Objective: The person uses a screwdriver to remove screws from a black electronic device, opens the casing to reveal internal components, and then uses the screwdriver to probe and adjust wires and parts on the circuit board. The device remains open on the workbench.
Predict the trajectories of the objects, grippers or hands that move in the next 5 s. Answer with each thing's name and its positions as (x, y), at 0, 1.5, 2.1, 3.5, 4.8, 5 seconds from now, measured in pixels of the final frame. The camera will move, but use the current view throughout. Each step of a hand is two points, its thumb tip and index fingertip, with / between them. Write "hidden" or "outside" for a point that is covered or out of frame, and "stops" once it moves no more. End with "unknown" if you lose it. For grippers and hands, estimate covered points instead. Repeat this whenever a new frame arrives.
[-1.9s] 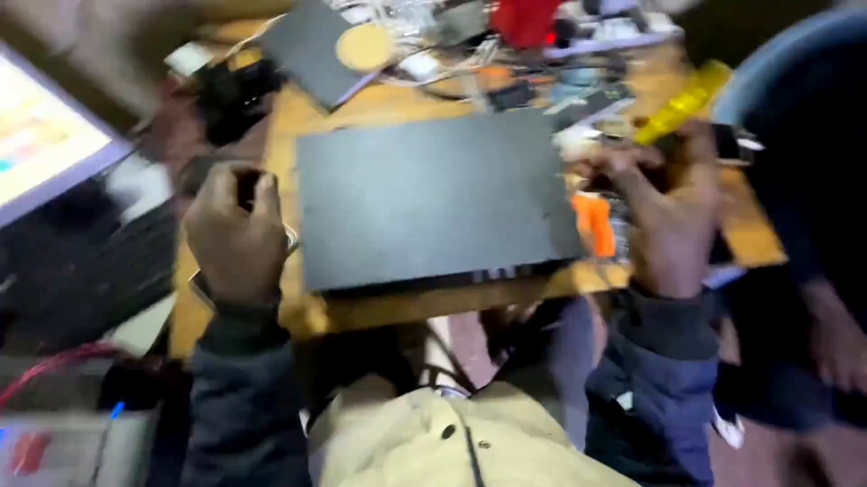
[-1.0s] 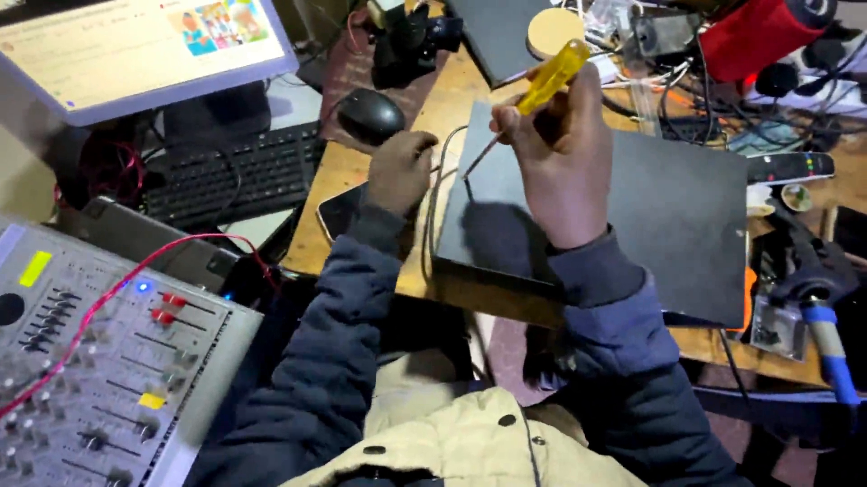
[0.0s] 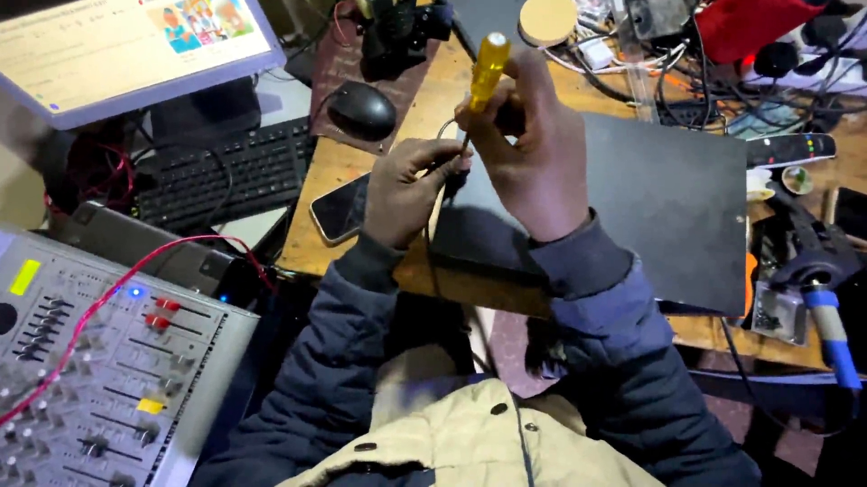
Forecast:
left hand: (465, 162)/(469, 149) (458, 166)/(461, 161) (445, 153)/(426, 172) (470, 135)/(459, 148) (486, 147)/(484, 142) (484, 147)/(481, 155)
right hand: (462, 105)/(486, 73) (468, 107)/(462, 104) (492, 46)/(507, 57) (454, 74)/(466, 24) (488, 58)/(482, 59) (466, 70)/(467, 63)

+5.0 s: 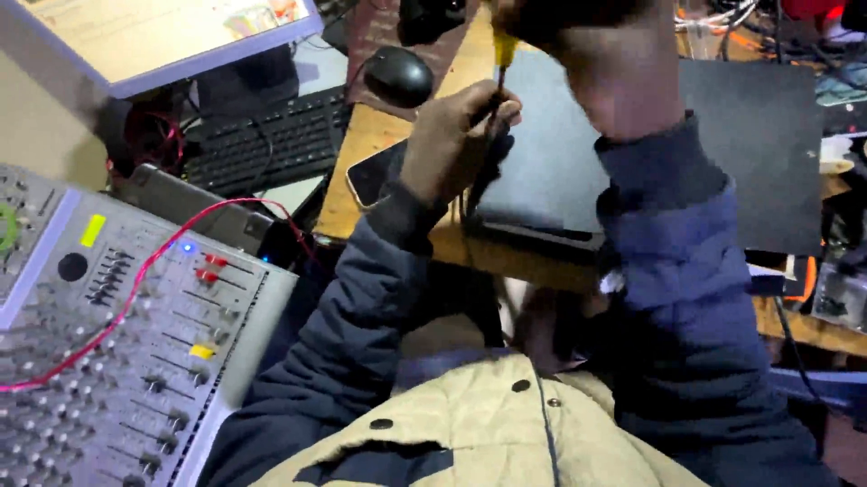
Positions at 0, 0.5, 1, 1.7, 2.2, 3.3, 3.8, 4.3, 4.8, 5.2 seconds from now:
yellow-handled screwdriver: (503, 51) (516, 43) (523, 43) (535, 44) (550, 32) (848, 197) outside outside (863, 210) (840, 226)
flat black device cover: (637, 156) (637, 156) (637, 156) (637, 156) (637, 156) (637, 156) (673, 138) outside (630, 18) (630, 18)
black amplifier case with electronics: (539, 243) (539, 243) (539, 243) (539, 243) (539, 243) (539, 243) (539, 243) (539, 243) (638, 166) (634, 174)
left hand: (516, 110)/(513, 119) (524, 109)/(512, 114) (521, 110)/(506, 118) (521, 113)/(497, 116) (504, 124)/(502, 117) (499, 60)/(500, 53) (476, 101)/(489, 79) (490, 140)/(486, 103) (512, 207)/(490, 158) (487, 226)/(483, 163)
right hand: (499, 25)/(500, 16) (527, 8)/(543, 2) unknown

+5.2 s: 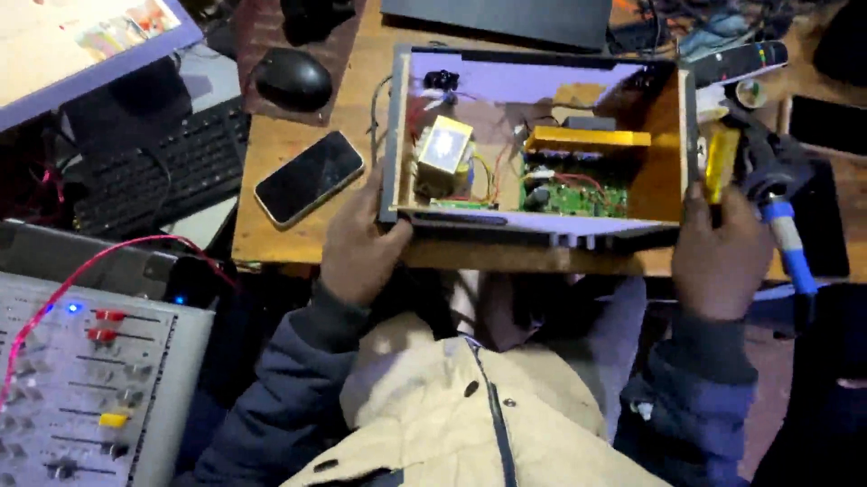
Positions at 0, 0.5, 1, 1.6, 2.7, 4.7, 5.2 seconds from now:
yellow-handled screwdriver: (719, 168) (753, 252) (731, 188) (726, 179) (729, 143) hidden (547, 84)
black amplifier case with electronics: (538, 146) (556, 194) (568, 204) (553, 193) (543, 180) (551, 181) (551, 173)
left hand: (403, 221)/(386, 158) (403, 273)/(394, 213) (433, 213)/(448, 162) (429, 214)/(470, 162) (419, 219)/(407, 170) (418, 230)/(400, 175) (459, 236)/(468, 200)
right hand: (698, 188)/(702, 181) (721, 257)/(714, 235) (709, 228)/(728, 253) (713, 198)/(717, 185) (718, 169)/(729, 157) (686, 181)/(689, 151) (527, 89)/(556, 39)

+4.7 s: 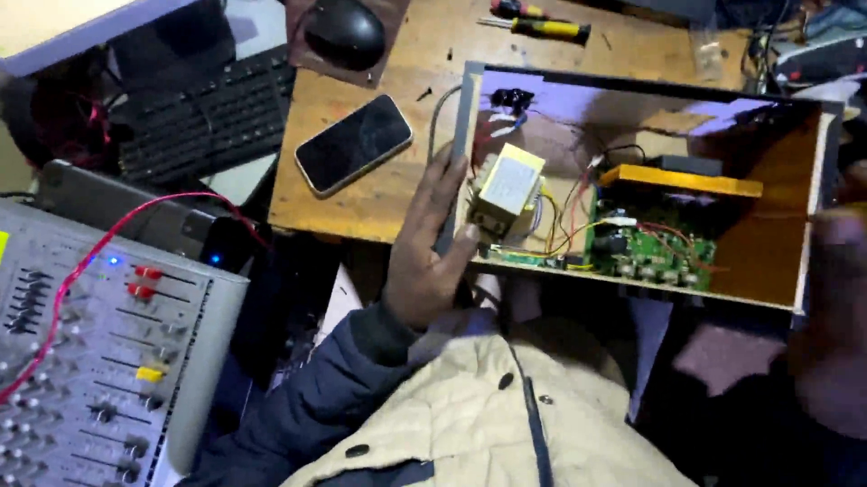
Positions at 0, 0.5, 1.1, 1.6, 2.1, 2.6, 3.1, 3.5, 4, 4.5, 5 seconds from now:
yellow-handled screwdriver: hidden (665, 71) (638, 99) (614, 110) (610, 102) (610, 105) (627, 107) outside outside outside (848, 219)
black amplifier case with electronics: (639, 189) (638, 179) (651, 184) (645, 172) (634, 190) (634, 190) (645, 173) (644, 167) (637, 165) (638, 163) (664, 174)
left hand: (472, 225)/(460, 162) (516, 236)/(532, 197) (529, 252)/(530, 218) (521, 229)/(534, 211) (523, 236)/(525, 225) (521, 234)/(524, 219) (525, 227)/(537, 200) (524, 224)/(545, 212) (524, 236)/(550, 233) (526, 236)/(548, 231) (531, 237)/(544, 229)
right hand: (832, 219)/(839, 177) (633, 74)/(695, 14) (625, 115)/(658, 70) (599, 134)/(627, 85) (601, 112)/(618, 94) (598, 111)/(611, 98) (608, 115)/(626, 97) outside outside (860, 209)/outside (825, 230)/(822, 217)

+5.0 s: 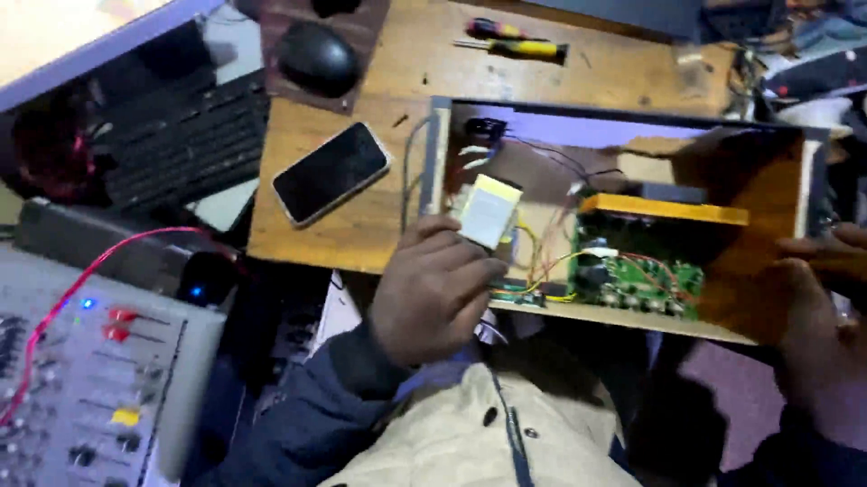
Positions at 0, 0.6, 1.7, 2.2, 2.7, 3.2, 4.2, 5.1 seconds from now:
yellow-handled screwdriver: (820, 254) (804, 259) (317, 254) (332, 236) (337, 235) (333, 238) (593, 361) outside
black amplifier case with electronics: (623, 216) (620, 210) (585, 200) (585, 200) (585, 200) (585, 200) (585, 200) (546, 219)
black computer mouse: (317, 58) (317, 58) (304, 72) (307, 70) (304, 69) (305, 72) (322, 66) (322, 66)
left hand: (492, 280)/(505, 271) (487, 281)/(508, 264) (326, 301)/(349, 294) (337, 285)/(359, 279) (340, 282)/(364, 276) (338, 284)/(360, 280) (520, 378)/(526, 365) (529, 286)/(537, 257)
right hand: (798, 264)/(793, 252) (813, 270)/(807, 243) (290, 91)/(295, 51) (331, 96)/(297, 55) (325, 93)/(293, 52) (316, 95)/(292, 56) (540, 389)/(514, 356) (860, 278)/outside

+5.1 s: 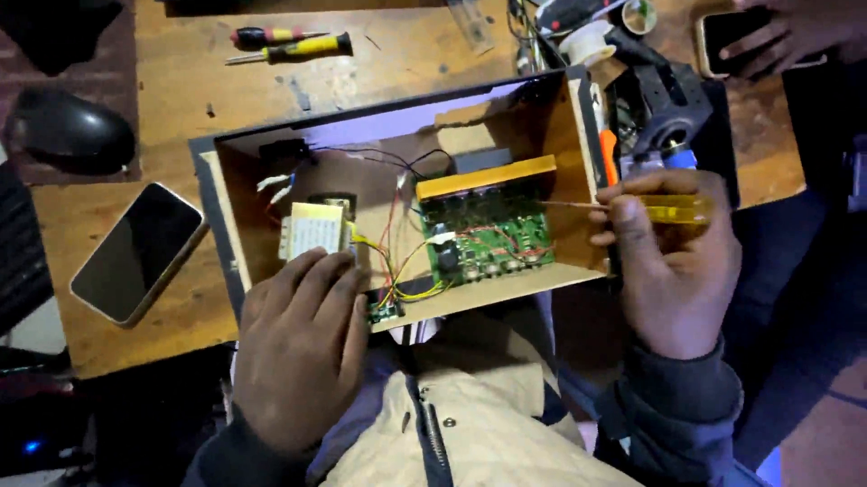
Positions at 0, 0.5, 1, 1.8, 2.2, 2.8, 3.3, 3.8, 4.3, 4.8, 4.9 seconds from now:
yellow-handled screwdriver: (648, 208) (619, 204) (621, 206) (625, 207) (627, 210) (609, 212) (613, 205) (600, 207) (591, 209) hidden hidden
right hand: (625, 194)/(639, 189) (595, 188)/(603, 194) (596, 192)/(604, 195) (602, 195)/(603, 202) (603, 193)/(607, 202) (579, 195)/(598, 189) (592, 193)/(638, 164) (607, 215)/(617, 200) (594, 192)/(600, 177) (602, 191)/(577, 221) (589, 195)/(580, 234)

